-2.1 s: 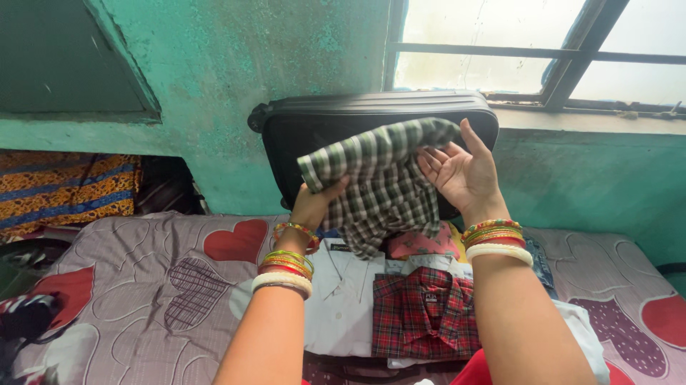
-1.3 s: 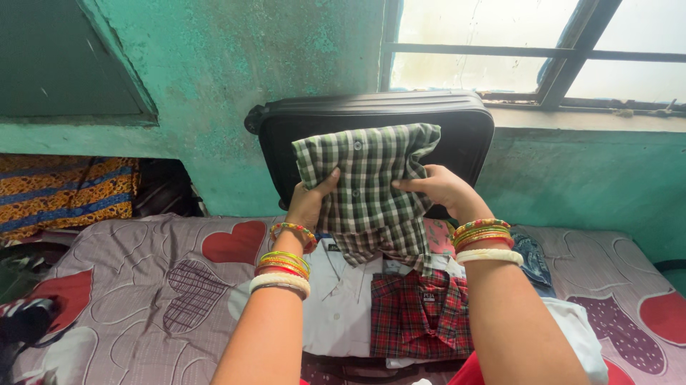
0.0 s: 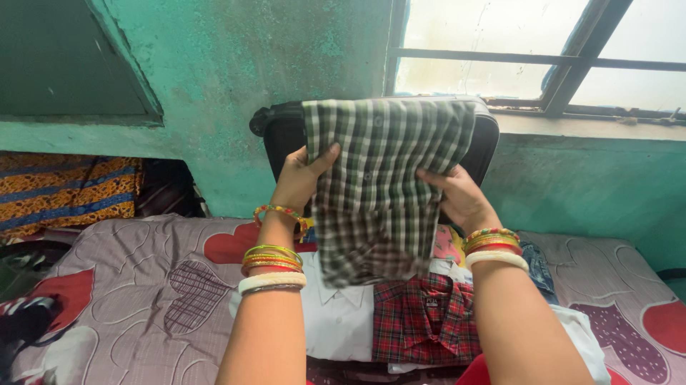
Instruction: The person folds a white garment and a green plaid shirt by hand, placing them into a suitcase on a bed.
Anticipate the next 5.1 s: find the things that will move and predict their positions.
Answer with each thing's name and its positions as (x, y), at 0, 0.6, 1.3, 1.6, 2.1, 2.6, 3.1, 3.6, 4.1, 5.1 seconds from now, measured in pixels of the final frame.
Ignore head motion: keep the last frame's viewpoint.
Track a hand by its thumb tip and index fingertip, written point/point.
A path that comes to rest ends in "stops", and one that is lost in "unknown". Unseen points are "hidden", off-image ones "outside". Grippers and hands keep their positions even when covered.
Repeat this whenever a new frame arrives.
green plaid shirt: (381, 184) (379, 165) (370, 195) (371, 203) (387, 164) (381, 197) (382, 203) (384, 208) (380, 207) (390, 183)
left hand: (336, 151)/(339, 151) (293, 156)/(306, 159) (339, 190)/(338, 180) (339, 194)/(336, 184) (327, 170)/(327, 168) (314, 166)/(321, 151) (320, 185)/(327, 179) (320, 184)/(333, 195) (317, 178)/(332, 179) (315, 186)/(319, 196)
right hand: (421, 175)/(417, 162) (425, 142)/(426, 129) (409, 167)/(426, 156) (411, 191)/(416, 156) (434, 169)/(433, 144) (432, 168)/(423, 165) (439, 168)/(430, 167) (437, 181)/(429, 191) (434, 184)/(425, 190) (412, 172)/(416, 149)

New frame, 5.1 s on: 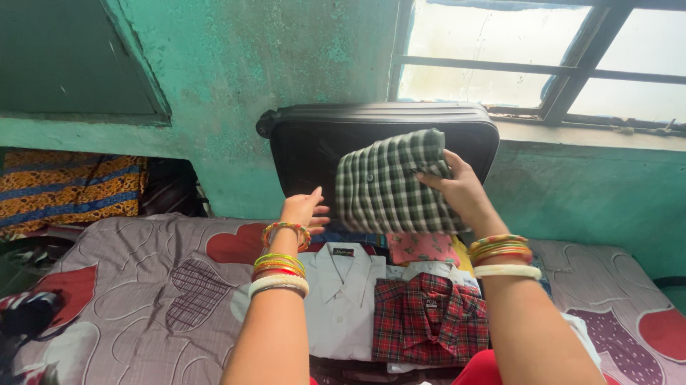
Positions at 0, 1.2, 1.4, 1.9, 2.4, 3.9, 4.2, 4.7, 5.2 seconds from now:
green plaid shirt: (394, 185) (363, 187) (368, 189) (375, 200) (368, 194) (376, 181) (364, 195) (350, 190) (335, 168)
left hand: (320, 187)/(323, 198) (323, 195)/(329, 169) (323, 195)/(329, 184) (357, 176)/(337, 178) (350, 181)/(349, 175) (301, 158)/(311, 159) (312, 158)/(329, 164) (306, 160)/(320, 174) (278, 161)/(306, 160)
right hand: (417, 174)/(420, 153) (408, 184)/(384, 206) (414, 181)/(395, 185) (386, 189)/(381, 188) (378, 190)/(376, 192) (415, 162)/(404, 174) (418, 156)/(392, 169) (399, 175)/(395, 189) (412, 176)/(369, 197)

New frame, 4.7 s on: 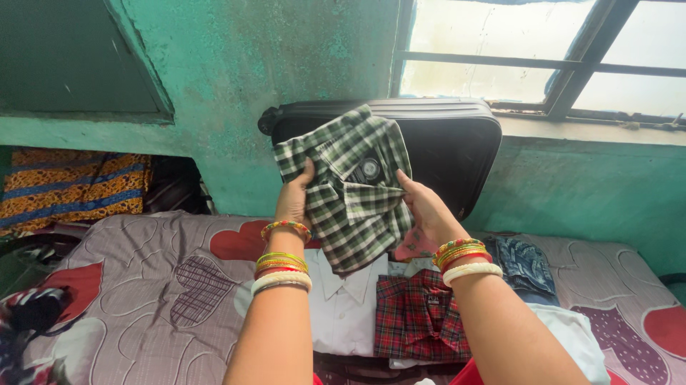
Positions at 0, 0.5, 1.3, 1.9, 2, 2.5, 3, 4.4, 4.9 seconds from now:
green plaid shirt: (352, 187) (336, 166) (368, 190) (367, 194) (365, 196) (371, 204) (365, 212) (366, 209) (360, 208)
left hand: (307, 157)/(321, 172) (279, 158)/(307, 157) (308, 164)/(307, 169) (317, 168)/(317, 174) (310, 164)/(312, 172) (305, 159)/(306, 173) (319, 169)/(325, 177) (291, 172)/(289, 200) (321, 172)/(325, 186)
right hand: (401, 172)/(396, 187) (414, 173)/(370, 195) (421, 174)/(419, 165) (416, 170)/(418, 162) (417, 168)/(414, 168) (443, 161)/(429, 171) (413, 175)/(416, 176) (379, 205)/(382, 198) (396, 173)/(382, 184)

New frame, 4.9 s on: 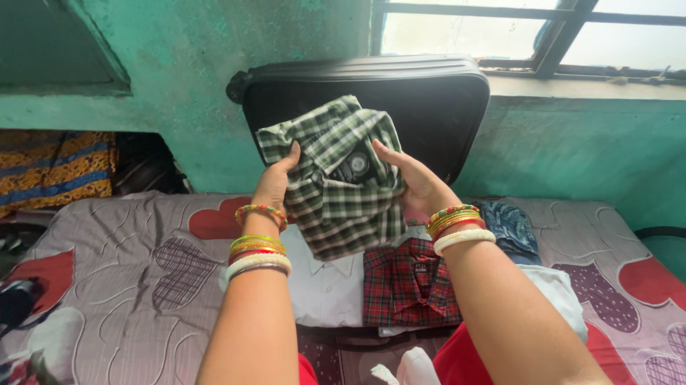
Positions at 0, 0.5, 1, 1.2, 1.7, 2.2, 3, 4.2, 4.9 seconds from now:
green plaid shirt: (340, 179) (350, 187) (356, 199) (359, 212) (356, 209) (352, 164) (349, 167) (352, 173) (375, 169)
left hand: (295, 142)/(302, 157) (308, 140)/(305, 153) (313, 133)/(310, 127) (363, 183)/(351, 161) (350, 166)/(345, 157) (292, 127)/(293, 126) (296, 150)/(286, 164) (295, 150)/(297, 166) (331, 161)/(330, 165)
right hand: (375, 140)/(361, 153) (371, 154)/(368, 150) (359, 185)/(358, 176) (359, 189)/(355, 180) (374, 135)/(366, 151) (438, 130)/(403, 142) (397, 140)/(391, 143) (423, 126)/(406, 130) (423, 143)/(420, 143)

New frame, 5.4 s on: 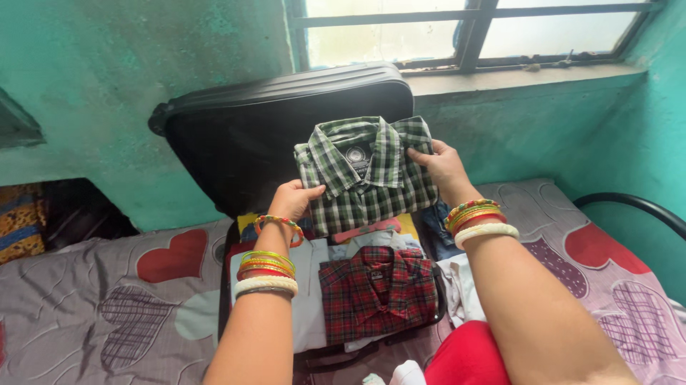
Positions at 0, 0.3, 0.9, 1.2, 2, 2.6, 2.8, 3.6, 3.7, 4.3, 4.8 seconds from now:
green plaid shirt: (367, 178) (431, 175) (500, 184) (492, 191) (483, 201) (482, 199) (471, 213) stops
white collared shirt: (305, 295) (305, 295) (305, 295) (305, 295) (305, 295) (305, 295) (305, 295) (305, 295) (305, 295) (305, 295) (282, 274)
left hand: (323, 188)/(320, 191) (374, 194)/(372, 197) (444, 207)/(440, 210) (444, 215)/(440, 218) (464, 235)/(438, 208) (462, 252)/(456, 229) (456, 235)/(445, 211) (333, 198)/(313, 176) (319, 199)/(299, 178) (282, 234)/(267, 209) (264, 270)/(247, 274)
right hand: (409, 151)/(410, 144) (466, 154)/(463, 150) (526, 181)/(524, 181) (514, 189)/(513, 189) (496, 200)/(518, 191) (467, 230)/(474, 208) (464, 216)/(475, 195) (342, 183)/(346, 165) (325, 187)/(329, 168) (295, 225)/(296, 203) (307, 243)/(311, 232)

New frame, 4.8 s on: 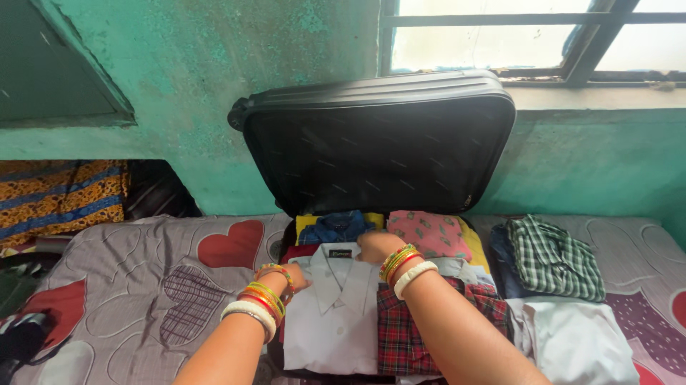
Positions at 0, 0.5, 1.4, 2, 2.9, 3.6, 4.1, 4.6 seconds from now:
white collared shirt: (332, 308) (333, 312) (341, 267) (349, 170) (354, 181) (365, 215) (356, 210) (353, 214)
left hand: (309, 283)/(291, 281) (312, 283)/(291, 257) (316, 238)/(300, 225) (292, 127)/(301, 118) (289, 147)/(321, 140) (277, 149)/(327, 159) (289, 163)/(317, 157) (285, 164)/(306, 160)
right hand: (358, 260)/(362, 247) (359, 271)/(364, 251) (370, 227)/(368, 215) (397, 113)/(398, 100) (420, 159)/(375, 182) (389, 144)/(378, 153) (382, 141)/(385, 136) (452, 114)/(450, 114)

